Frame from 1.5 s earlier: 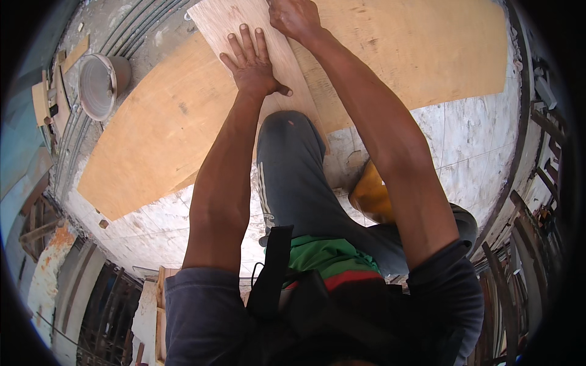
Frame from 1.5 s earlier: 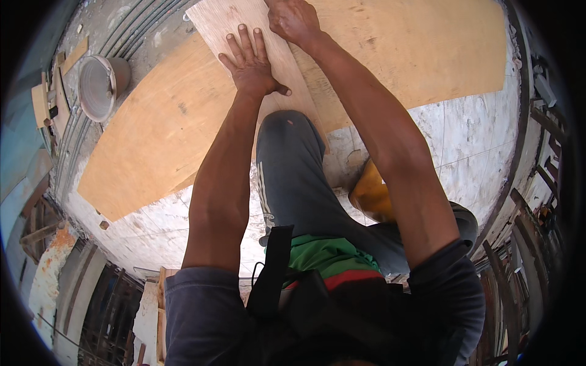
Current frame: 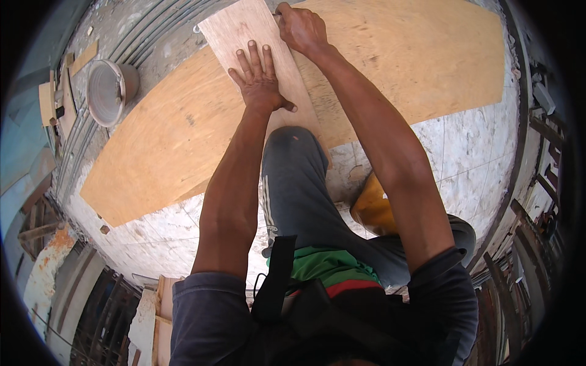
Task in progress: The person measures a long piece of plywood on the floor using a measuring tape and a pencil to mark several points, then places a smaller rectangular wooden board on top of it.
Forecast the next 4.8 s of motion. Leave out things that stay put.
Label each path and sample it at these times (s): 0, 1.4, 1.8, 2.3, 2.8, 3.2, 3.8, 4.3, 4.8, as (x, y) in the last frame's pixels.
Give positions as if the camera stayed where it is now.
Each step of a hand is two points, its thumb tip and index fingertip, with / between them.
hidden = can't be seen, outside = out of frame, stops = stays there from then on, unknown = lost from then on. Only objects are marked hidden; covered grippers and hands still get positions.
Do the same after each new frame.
small thin marking tool: (277, 15) (337, 162) (286, 20) (277, 11) (296, 56) (309, 93) (313, 65) (279, 15) (282, 17)
right hand: (284, 17)/(284, 15) (344, 165)/(342, 160) (290, 25)/(292, 21) (280, 12)/(285, 12) (282, 17)/(288, 16) (313, 96)/(316, 99) (316, 74)/(321, 74) (283, 19)/(286, 22) (283, 20)/(290, 21)

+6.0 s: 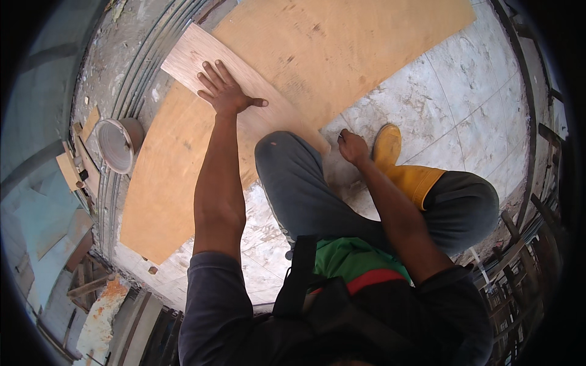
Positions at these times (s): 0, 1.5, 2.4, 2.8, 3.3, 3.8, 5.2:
small pale rectangular wooden board: (252, 101) (213, 151) (210, 144) (209, 141) (222, 182) (256, 220) (244, 219)
small thin marking tool: (341, 135) (290, 168) hidden hidden hidden hidden (336, 17)
long tan plywood sheet: (252, 96) (252, 96) (252, 96) (252, 96) (252, 96) (252, 96) (225, 130)
left hand: (267, 104)/(217, 63) (225, 153)/(207, 155) (244, 136)/(225, 129) (250, 132)/(234, 127) (258, 126)/(240, 120) (256, 132)/(236, 122) (213, 194)/(232, 208)
right hand: (338, 143)/(343, 139) (285, 181)/(291, 170) (285, 151)/(297, 150) (284, 151)/(293, 148) (287, 170)/(286, 168) (287, 185)/(289, 181) (303, 8)/outside

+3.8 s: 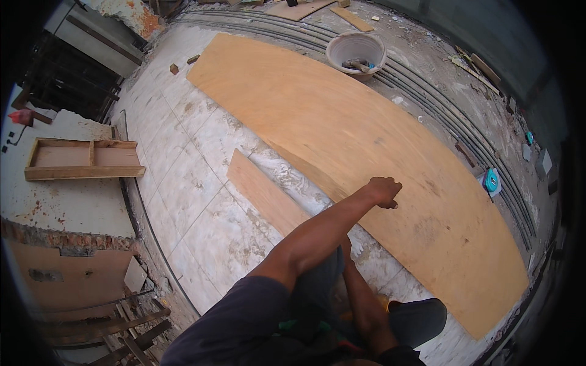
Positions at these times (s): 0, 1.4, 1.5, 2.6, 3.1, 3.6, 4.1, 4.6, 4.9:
small pale rectangular wooden board: (279, 206) (279, 181) stops
long tan plywood sheet: (374, 151) (368, 161) (368, 162) (361, 166) (366, 161) (368, 162) (361, 161) (358, 166) (355, 171)
left hand: (394, 208)/(396, 188) (301, 155)/(285, 176) (301, 155)/(285, 176) (297, 153)/(284, 182) (294, 148)/(282, 178) (298, 146)/(292, 173) (295, 150)/(283, 179) stops
right hand: (328, 236)/(328, 236) (476, 229)/(483, 231) (477, 229)/(483, 232) (475, 236)/(483, 240) (475, 234)/(482, 238) (473, 234)/(482, 238) (476, 233)/(484, 237) (475, 240)/(482, 247) (474, 239)/(482, 247)

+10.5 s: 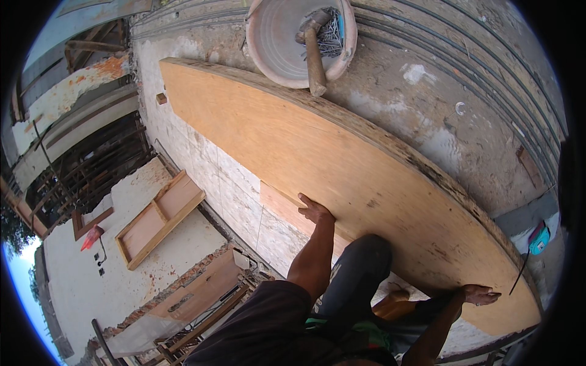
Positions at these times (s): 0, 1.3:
long tan plywood sheet: (370, 195) (371, 181)
left hand: (299, 193)/(304, 207) (307, 182)/(308, 203)
right hand: (493, 289)/(501, 295) (506, 273)/(512, 281)

